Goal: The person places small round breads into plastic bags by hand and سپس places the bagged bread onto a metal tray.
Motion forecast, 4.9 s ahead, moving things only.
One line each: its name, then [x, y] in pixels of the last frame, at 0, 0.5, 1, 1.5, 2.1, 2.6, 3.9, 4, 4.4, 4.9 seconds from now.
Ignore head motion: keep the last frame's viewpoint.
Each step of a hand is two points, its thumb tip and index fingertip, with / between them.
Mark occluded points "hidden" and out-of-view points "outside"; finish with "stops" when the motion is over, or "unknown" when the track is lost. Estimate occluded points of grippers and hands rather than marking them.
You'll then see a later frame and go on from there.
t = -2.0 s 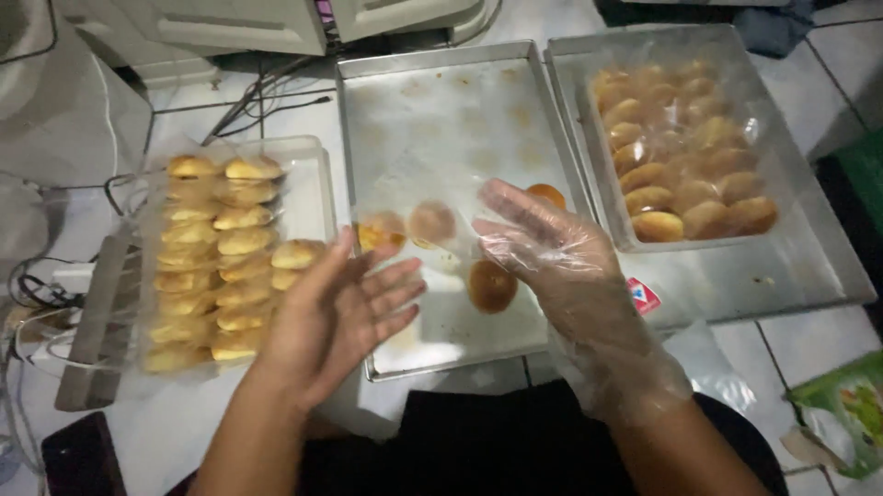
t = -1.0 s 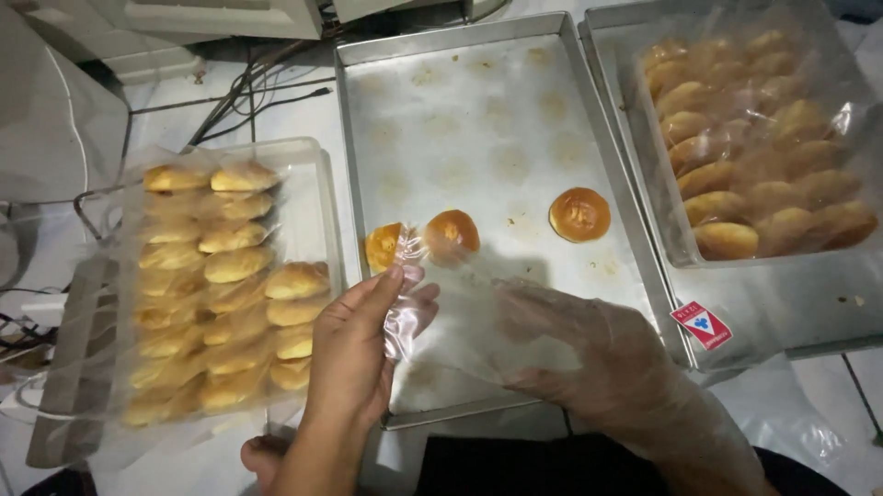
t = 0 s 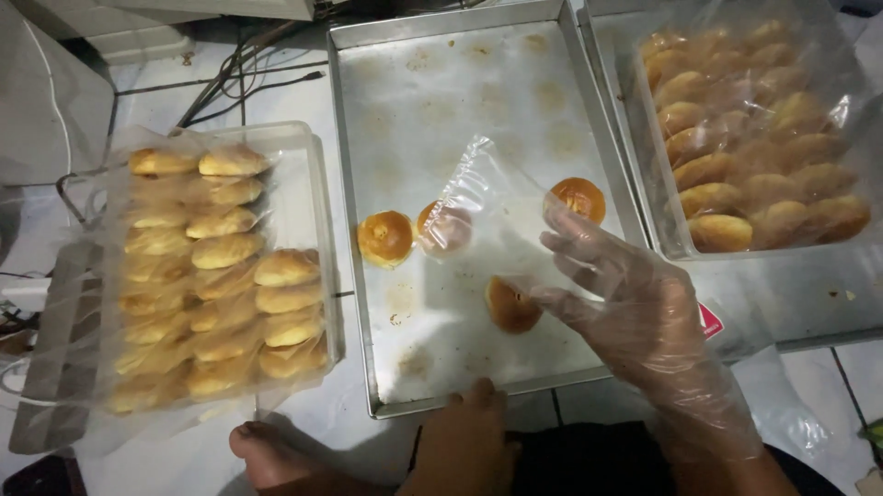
clear plastic bag: [494, 220] [467, 253] [436, 282] [407, 263] [470, 225] [466, 231] [449, 232] [441, 246] [422, 253] [404, 273]
metal baking tray: [476, 193] [478, 206] [478, 236] [480, 237] [480, 237] [479, 234] stops
left hand: [504, 448]/[493, 409] [511, 450]/[495, 426] [511, 470]/[492, 460] [408, 302]/[449, 260] [424, 330]/[436, 338] [485, 435]/[480, 426] [451, 379]/[466, 348] [374, 319]/[405, 293] [341, 280]/[354, 278] [317, 300]/[362, 281]
right hand: [537, 304]/[550, 220] [506, 329]/[521, 249] [480, 362]/[480, 274] [472, 360]/[479, 275] [511, 321]/[528, 238] [503, 327]/[530, 225] [496, 330]/[518, 237] [493, 342]/[512, 248] [492, 325]/[500, 261] [459, 368]/[467, 279]

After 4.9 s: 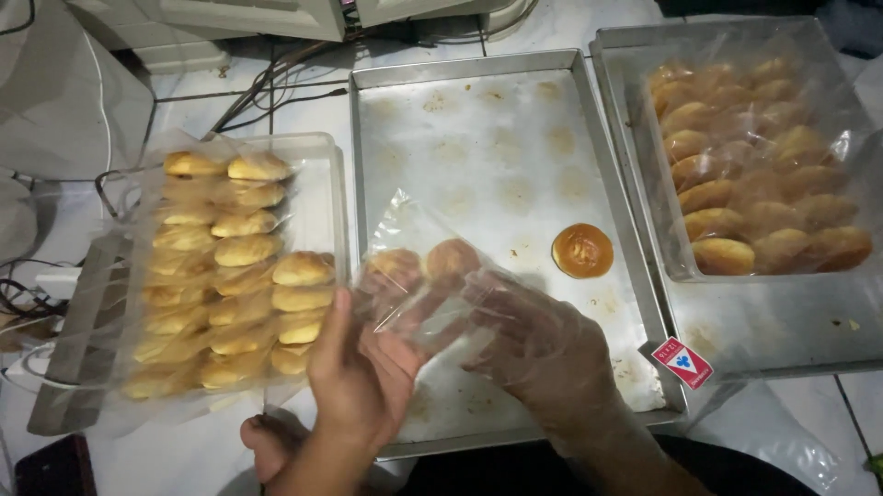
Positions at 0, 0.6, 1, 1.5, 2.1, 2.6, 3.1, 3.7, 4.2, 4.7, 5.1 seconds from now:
clear plastic bag: [425, 276] [403, 302] [390, 301] [352, 300] [342, 303] [336, 318] [336, 340] [356, 306] [367, 308] stops
left hand: [345, 295]/[387, 280] [409, 317]/[396, 256] [375, 300]/[357, 246] [297, 271]/[325, 259] [273, 274]/[313, 255] [276, 281]/[307, 280] [261, 315]/[341, 280] [285, 270]/[362, 253] [289, 270]/[361, 248] [295, 269]/[360, 255] [296, 269]/[364, 252]
right hand: [472, 369]/[482, 286] [454, 371]/[425, 315] [485, 334]/[457, 319] [618, 269]/[635, 236] [560, 356]/[578, 291] [488, 372]/[527, 312] [513, 342]/[520, 334] [511, 344]/[510, 319] [505, 331]/[515, 313] stops

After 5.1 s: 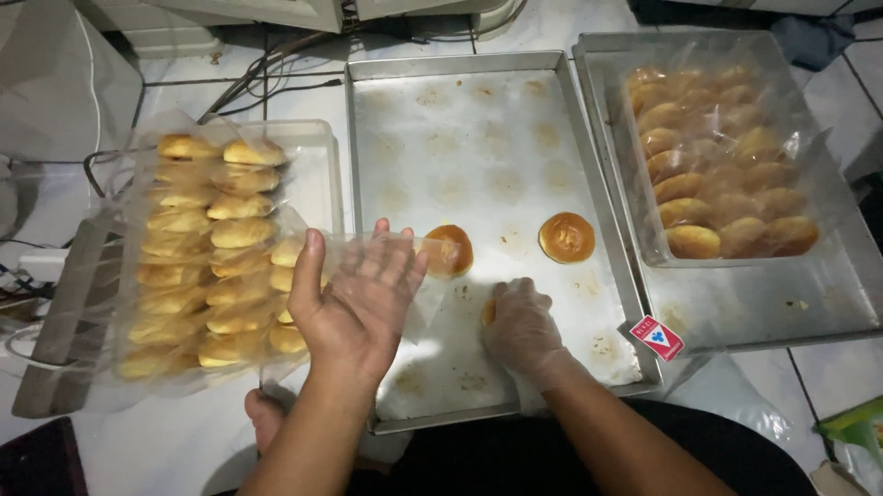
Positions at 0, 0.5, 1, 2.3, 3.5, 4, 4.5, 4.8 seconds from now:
left hand: [306, 239]/[366, 228] [311, 239]/[364, 227] [308, 232]/[358, 235] [311, 233]/[356, 246] [311, 230]/[358, 242] [308, 228]/[354, 241] [305, 230]/[357, 238] [300, 233]/[359, 229]
right hand: [492, 308]/[505, 301] [492, 310]/[505, 302] [494, 323]/[506, 299] [484, 329]/[513, 304] [497, 326]/[510, 304] [494, 328]/[508, 305] [476, 334]/[504, 301] [481, 334]/[507, 299]

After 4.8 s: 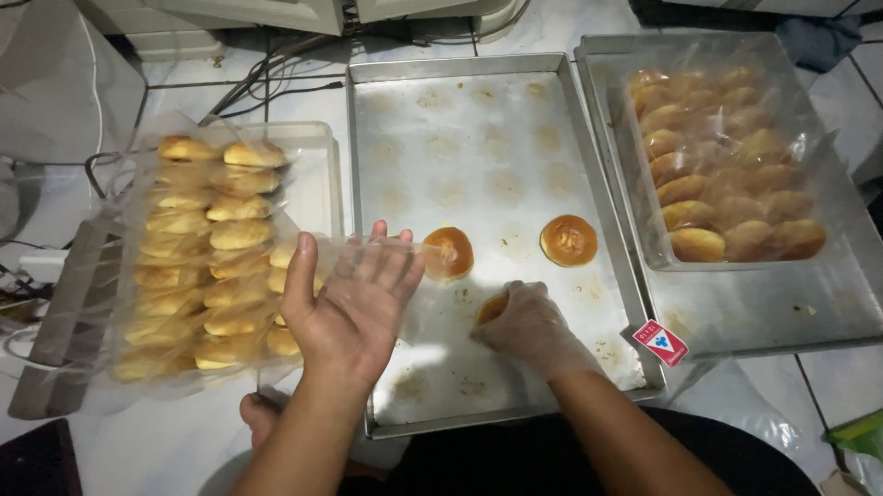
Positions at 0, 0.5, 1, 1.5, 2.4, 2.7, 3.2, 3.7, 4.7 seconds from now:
round golden bun: [504, 316] [503, 322] [503, 327] [501, 308] [525, 314] [506, 301] [571, 293] [579, 288] [556, 267]
right hand: [481, 338]/[507, 303] [476, 341]/[502, 306] [483, 337]/[483, 324] [502, 280]/[496, 279] [525, 302]/[523, 283] [505, 284]/[503, 266] [608, 237]/[541, 258] [606, 243]/[572, 264] [574, 253]/[562, 251]

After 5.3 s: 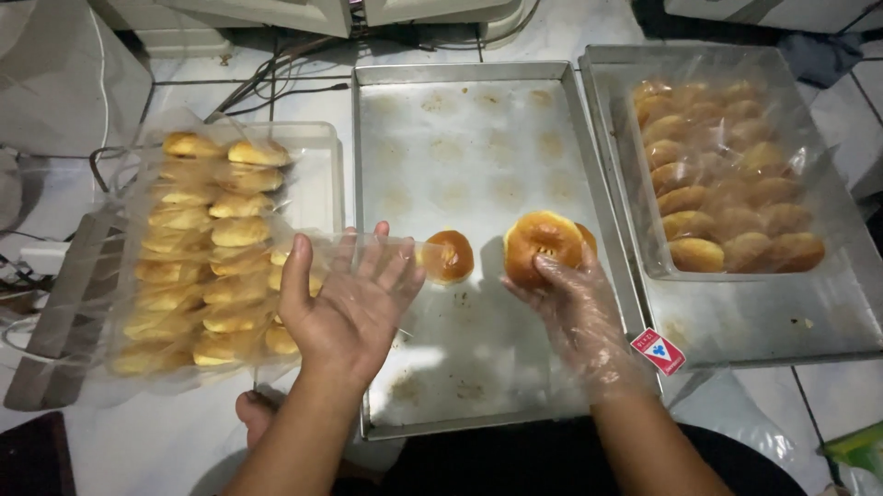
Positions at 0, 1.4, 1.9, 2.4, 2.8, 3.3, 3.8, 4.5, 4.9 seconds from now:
round golden bun: [542, 249] [568, 273] [562, 255] [560, 243] [560, 242] [546, 237] [526, 280] [505, 293] [506, 292]
right hand: [536, 261]/[559, 229] [591, 243]/[552, 230] [585, 244]/[552, 243] [576, 241]/[572, 240] [532, 261]/[576, 222] [532, 255]/[569, 219] [513, 292]/[517, 271] [490, 320]/[493, 288] [494, 323]/[499, 290]

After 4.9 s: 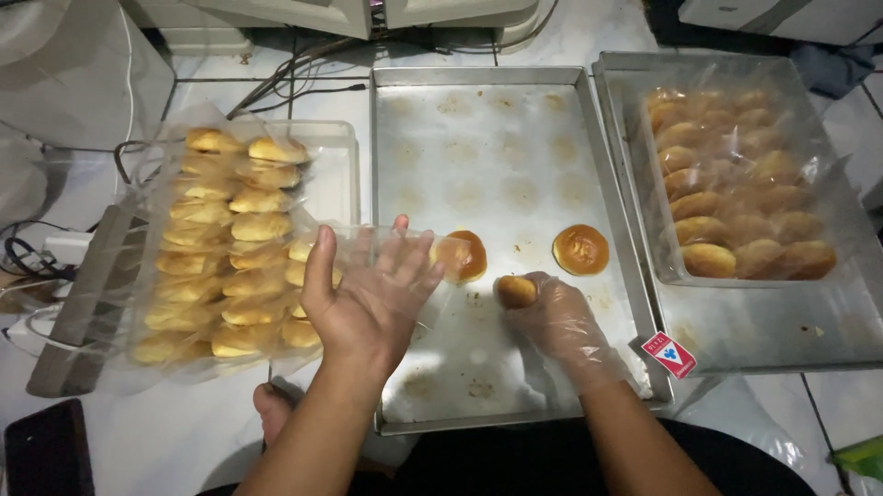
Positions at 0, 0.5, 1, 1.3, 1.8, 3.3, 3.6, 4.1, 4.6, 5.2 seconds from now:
clear plastic bag: [386, 273] [375, 266] [374, 266] [375, 265] [373, 267] [370, 259] stops
round golden bun: [520, 292] [537, 271] [585, 265] [591, 256] [640, 272] [565, 276] [561, 265] [550, 260] [537, 259] [630, 314]
left hand: [317, 230]/[369, 226] [301, 228]/[367, 225] [285, 234]/[369, 229] [292, 237]/[372, 225] [297, 239]/[372, 222] [287, 245]/[376, 218] [292, 243]/[381, 217] [282, 242]/[375, 211] [302, 239]/[370, 213] [300, 240]/[365, 212]
right hand: [508, 322]/[512, 290] [554, 247]/[541, 260] [600, 235]/[556, 242] [613, 233]/[567, 232] [664, 243]/[620, 227] [596, 238]/[572, 238] [588, 243]/[566, 241] [587, 245]/[565, 239] [563, 259]/[540, 248] [662, 315]/[625, 262]

